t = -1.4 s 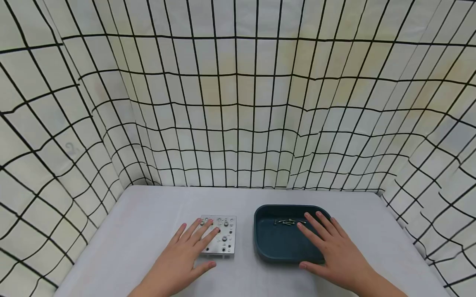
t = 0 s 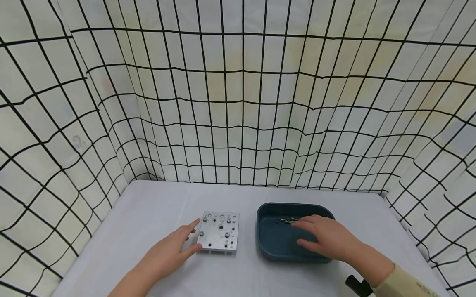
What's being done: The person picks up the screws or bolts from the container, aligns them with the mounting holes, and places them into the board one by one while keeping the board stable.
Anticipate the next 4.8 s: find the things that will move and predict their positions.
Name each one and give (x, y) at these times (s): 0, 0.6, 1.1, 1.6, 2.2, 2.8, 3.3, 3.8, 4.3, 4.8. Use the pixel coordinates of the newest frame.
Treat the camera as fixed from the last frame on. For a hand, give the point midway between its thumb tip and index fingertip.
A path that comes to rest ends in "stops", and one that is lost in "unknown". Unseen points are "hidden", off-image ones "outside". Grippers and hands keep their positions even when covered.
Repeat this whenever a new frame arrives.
small silver screw: hidden hidden hidden hidden hidden hidden hidden hidden (273, 211) (263, 215)
right hand: (285, 233) (280, 226) (275, 221) (272, 221) (269, 222) (267, 221) (269, 222) (268, 218) (263, 211) (253, 214)

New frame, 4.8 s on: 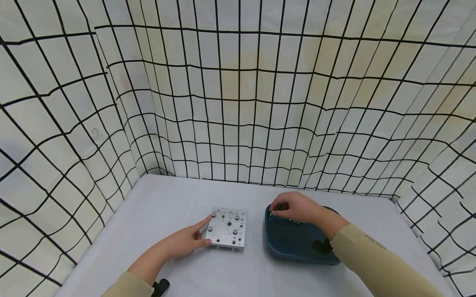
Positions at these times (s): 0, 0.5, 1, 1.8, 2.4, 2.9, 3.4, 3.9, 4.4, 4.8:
small silver screw: (271, 214) (247, 219) (225, 234) (218, 239) stops
right hand: (262, 212) (239, 218) (217, 231) (208, 240) (211, 234) (233, 218) (268, 215) (285, 221) (286, 225) (285, 227)

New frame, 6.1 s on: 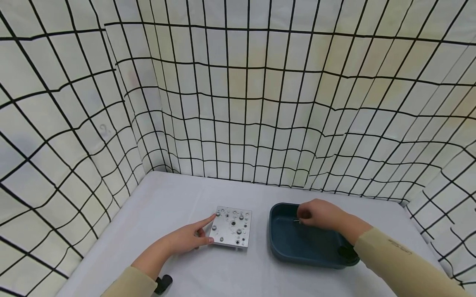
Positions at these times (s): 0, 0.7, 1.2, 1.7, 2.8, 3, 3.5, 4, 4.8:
small silver screw: hidden (292, 218) (277, 214) (253, 225) (238, 241) stops
right hand: (290, 220) (283, 215) (268, 212) (245, 223) (228, 238) (228, 242) (226, 240) (236, 225) (283, 219)

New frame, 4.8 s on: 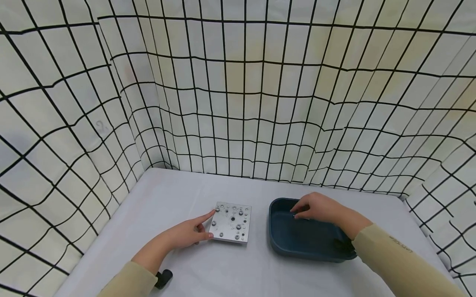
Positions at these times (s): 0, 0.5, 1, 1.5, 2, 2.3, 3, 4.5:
small silver screw: hidden hidden hidden hidden hidden hidden (301, 214) (242, 204)
right hand: (283, 215) (295, 219) (299, 222) (297, 224) (298, 224) (297, 222) (290, 213) (232, 201)

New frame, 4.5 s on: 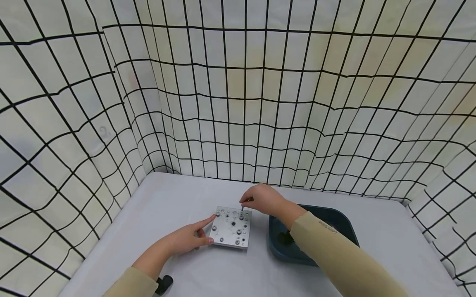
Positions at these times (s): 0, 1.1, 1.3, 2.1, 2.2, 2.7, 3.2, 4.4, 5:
small silver screw: (242, 208) (222, 208) stops
right hand: (232, 205) (212, 209) (212, 211) (219, 209) (222, 207) (252, 203) (290, 213) (287, 223) (286, 223)

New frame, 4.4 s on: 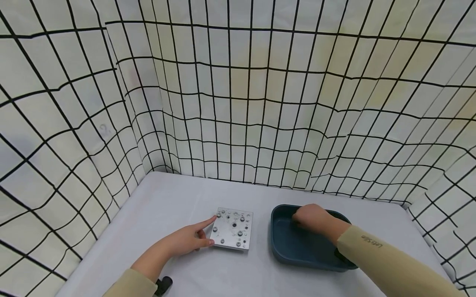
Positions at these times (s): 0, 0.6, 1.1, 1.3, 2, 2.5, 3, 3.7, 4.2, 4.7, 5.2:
small silver screw: hidden hidden (292, 217) (290, 216) (264, 208) (241, 205) (235, 210) stops
right hand: (288, 225) (287, 224) (284, 216) (281, 214) (255, 206) (233, 204) (226, 209) (227, 213) (225, 212) (231, 208) (261, 210)

